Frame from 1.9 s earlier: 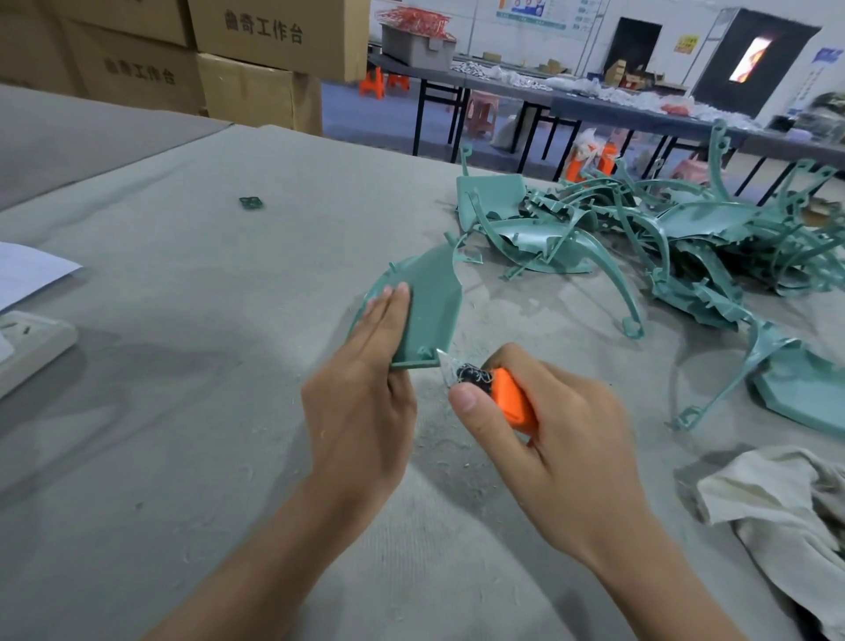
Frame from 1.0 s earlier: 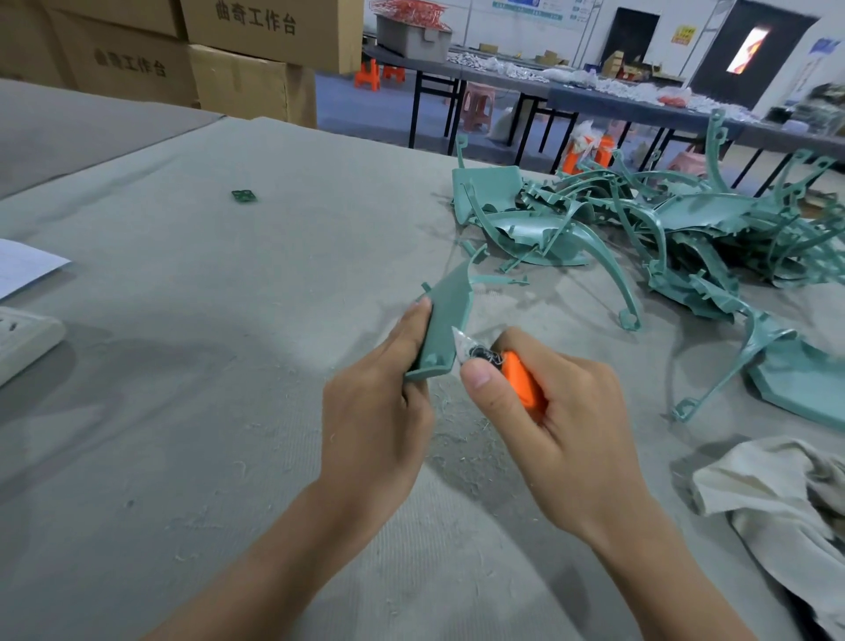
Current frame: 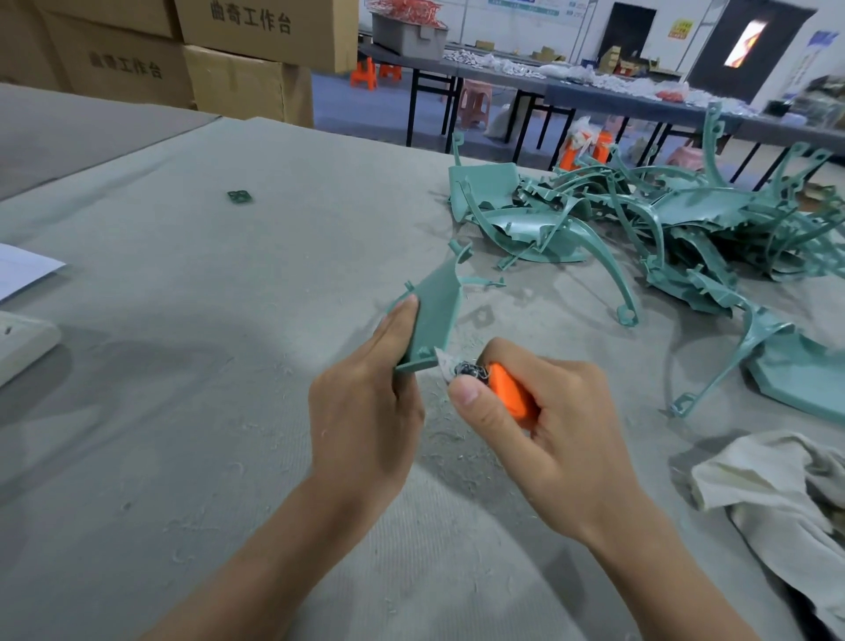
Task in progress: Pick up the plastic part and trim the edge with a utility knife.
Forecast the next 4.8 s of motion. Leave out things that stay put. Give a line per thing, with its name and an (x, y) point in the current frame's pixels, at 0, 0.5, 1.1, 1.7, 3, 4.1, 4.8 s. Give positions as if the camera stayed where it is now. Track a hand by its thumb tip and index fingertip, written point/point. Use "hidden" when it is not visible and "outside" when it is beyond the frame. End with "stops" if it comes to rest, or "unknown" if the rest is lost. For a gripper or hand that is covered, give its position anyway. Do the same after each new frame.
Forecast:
teal plastic panel with curved arm: (433, 308) (467, 331) (472, 338) (460, 329) (437, 327) (473, 304) (461, 333)
orange and black utility knife: (508, 391) (566, 344) (590, 368) (599, 378) (547, 398) (587, 382) (609, 372)
left hand: (411, 371)/(411, 304) (410, 387)/(437, 307) (411, 393)/(451, 314) (394, 375)/(429, 307) (380, 368)/(404, 300) (464, 371)/(450, 267) (467, 399)/(462, 415)
right hand: (454, 375)/(509, 418) (530, 308)/(543, 377) (512, 345)/(511, 327) (575, 287)/(580, 374) (481, 365)/(490, 413) (537, 329)/(526, 350) (561, 304)/(549, 300)

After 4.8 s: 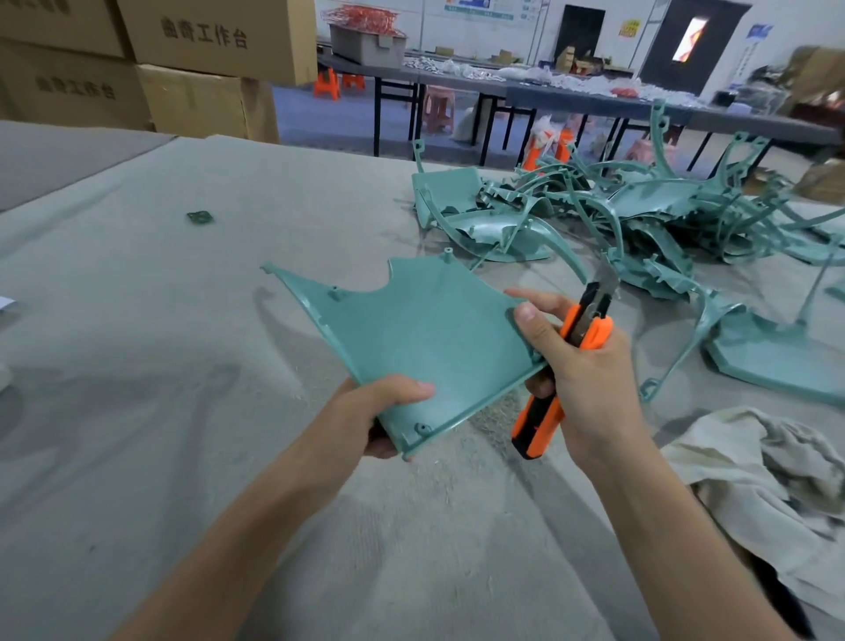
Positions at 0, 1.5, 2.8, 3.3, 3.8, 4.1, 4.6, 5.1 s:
teal plastic panel with curved arm: (422, 341) (334, 285) (347, 288) (348, 270) (392, 267) (392, 253) (409, 266) (400, 273)
orange and black utility knife: (568, 367) (460, 391) (459, 364) (460, 387) (508, 338) (503, 359) (522, 337) (519, 334)
left hand: (430, 407)/(428, 423) (375, 320)/(371, 386) (387, 328)/(388, 367) (386, 323)/(376, 357) (431, 316)/(427, 353) (428, 296)/(410, 349) (447, 312)/(440, 339) (435, 329)/(436, 323)
right hand: (518, 305)/(507, 302) (415, 375)/(442, 389) (438, 342)/(438, 377) (437, 361)/(431, 394) (489, 309)/(493, 359) (477, 329)/(481, 374) (493, 308)/(502, 362) (490, 307)/(501, 361)

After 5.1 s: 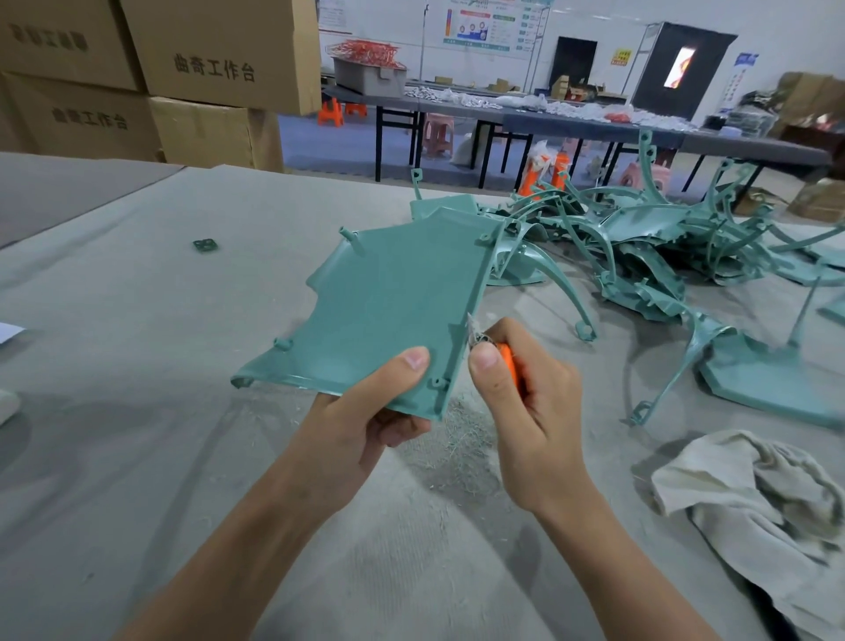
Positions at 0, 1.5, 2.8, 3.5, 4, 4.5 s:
teal plastic panel with curved arm: (391, 307) (400, 332) (459, 354) (428, 361) stops
orange and black utility knife: (506, 362) (533, 359) hidden (605, 374) (582, 383) (588, 378)
left hand: (424, 359)/(425, 354) (424, 394)/(414, 400) (474, 439)/(464, 446) (465, 422)/(477, 408) (468, 435)/(442, 375) (471, 427)/(464, 401)
right hand: (477, 337)/(490, 387) (506, 324)/(518, 380) (600, 277)/(577, 344) (563, 317)/(559, 335) (526, 328)/(534, 350) (543, 322)/(535, 309)

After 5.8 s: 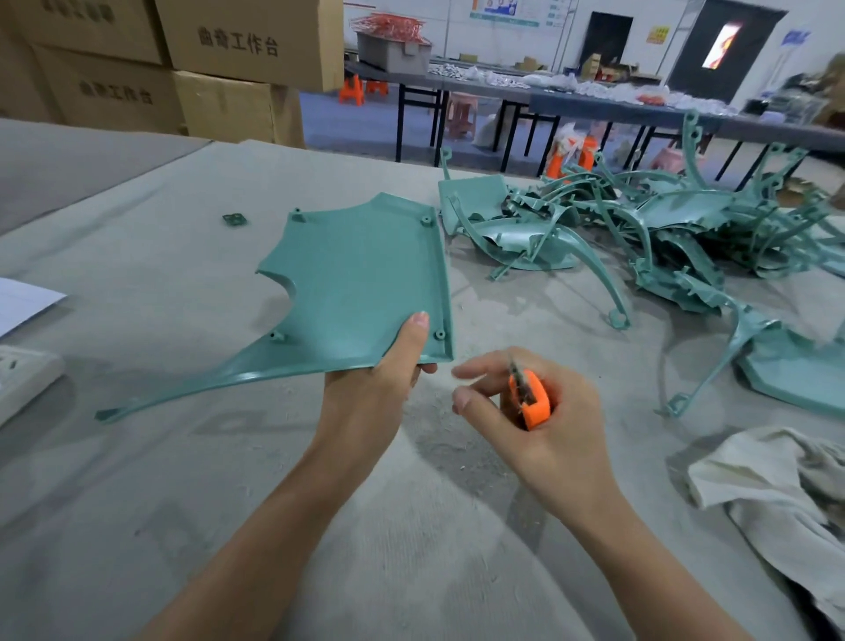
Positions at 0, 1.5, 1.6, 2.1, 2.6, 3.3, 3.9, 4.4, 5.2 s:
teal plastic panel with curved arm: (357, 288) (499, 356) (499, 361) (468, 377) (487, 364) (492, 362) (445, 301) (435, 317) (408, 284)
orange and black utility knife: (529, 397) (604, 389) (606, 392) (604, 384) (628, 377) (647, 359) (574, 401) (551, 404) (534, 388)
left hand: (425, 314)/(426, 333) (507, 417)/(484, 389) (510, 416)/(482, 388) (485, 396)/(466, 388) (489, 390)/(444, 414) (499, 412)/(463, 399) (522, 406)/(488, 333) (429, 383)/(455, 319) (413, 337)/(428, 294)
right hand: (456, 389)/(458, 380) (600, 338)/(608, 328) (598, 333)/(602, 325) (605, 319)/(562, 296) (613, 286)/(585, 308) (588, 304)/(587, 294) (523, 338)/(535, 360) (501, 353)/(517, 376) (492, 354)/(533, 409)

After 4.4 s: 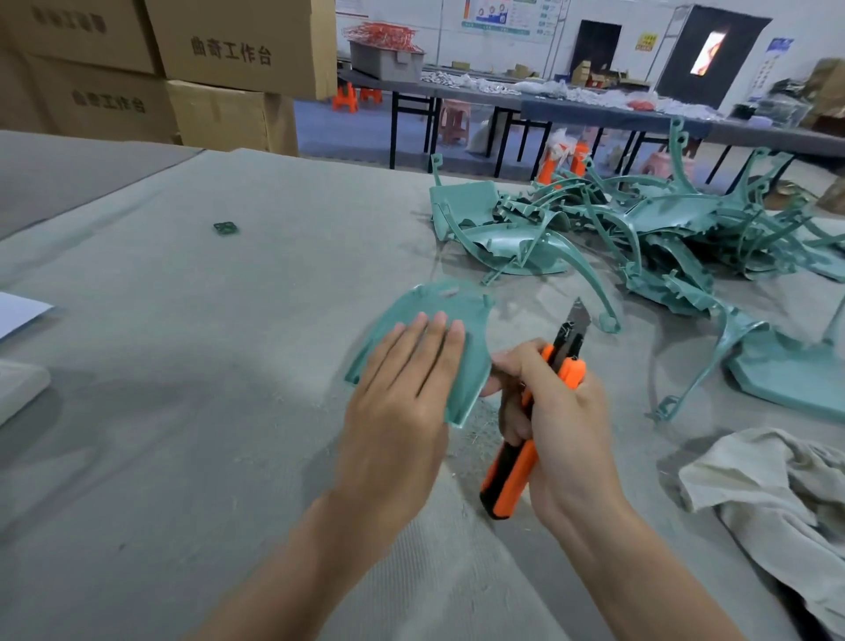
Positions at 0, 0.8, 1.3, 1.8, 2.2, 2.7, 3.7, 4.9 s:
teal plastic panel with curved arm: (422, 324) (396, 291) (392, 290) (394, 292) (400, 292) (411, 298) (417, 295) (412, 286)
orange and black utility knife: (539, 410) (521, 394) (509, 386) (509, 384) (509, 385) (549, 358) (547, 368) (567, 387)
left hand: (417, 390)/(443, 325) (401, 344)/(416, 301) (395, 348)/(410, 301) (398, 351)/(414, 299) (392, 356)/(413, 296) (387, 362)/(424, 303) (385, 354)/(424, 306) (381, 343)/(406, 292)
right hand: (489, 359)/(504, 382) (476, 361)/(521, 414) (466, 356)/(511, 413) (469, 353)/(512, 412) (469, 349)/(509, 412) (515, 318)/(543, 390) (515, 316)/(541, 390) (510, 339)/(496, 346)

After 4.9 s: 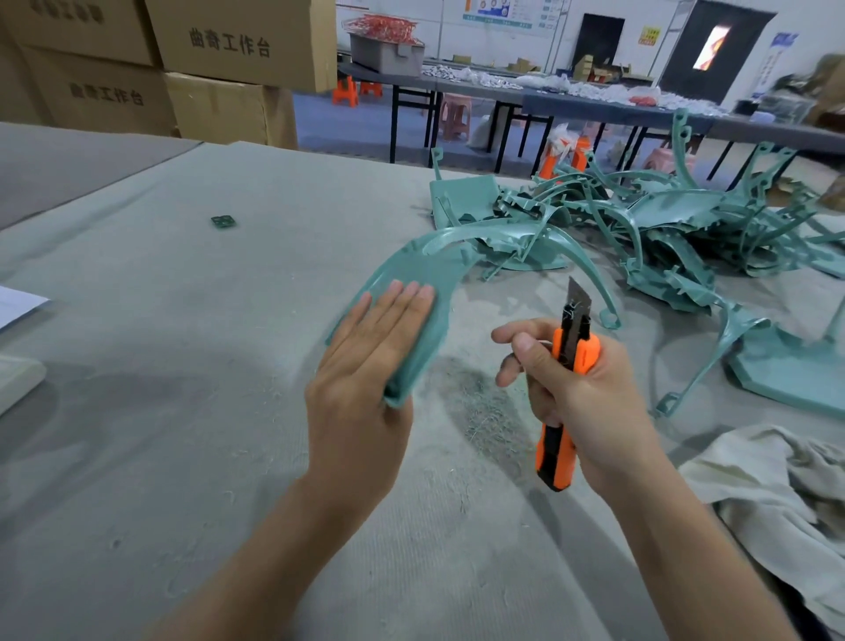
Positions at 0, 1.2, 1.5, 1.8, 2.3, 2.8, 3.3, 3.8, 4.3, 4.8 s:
teal plastic panel with curved arm: (412, 280) (449, 297) (442, 296) (443, 302) (476, 323) (487, 334) (495, 336) (432, 328) (413, 351) (419, 379)
orange and black utility knife: (568, 383) (591, 378) (592, 381) (602, 373) (594, 378) (588, 389) (623, 375) (675, 334) (695, 332) (687, 353)
left hand: (380, 338)/(406, 286) (442, 372)/(471, 324) (445, 362)/(468, 324) (439, 370)/(463, 322) (466, 377)/(498, 344) (483, 387)/(511, 352) (472, 355)/(505, 336) (391, 292)/(399, 281) (371, 300)/(384, 301) (370, 334)/(386, 334)
right hand: (510, 334)/(497, 341) (550, 320)/(525, 297) (545, 317)/(530, 335) (537, 310)/(547, 328) (563, 304)/(525, 312) (589, 297)/(565, 320) (581, 312)/(604, 311) (628, 301)/(636, 272) (664, 299)/(792, 237) (674, 283)/(665, 293)

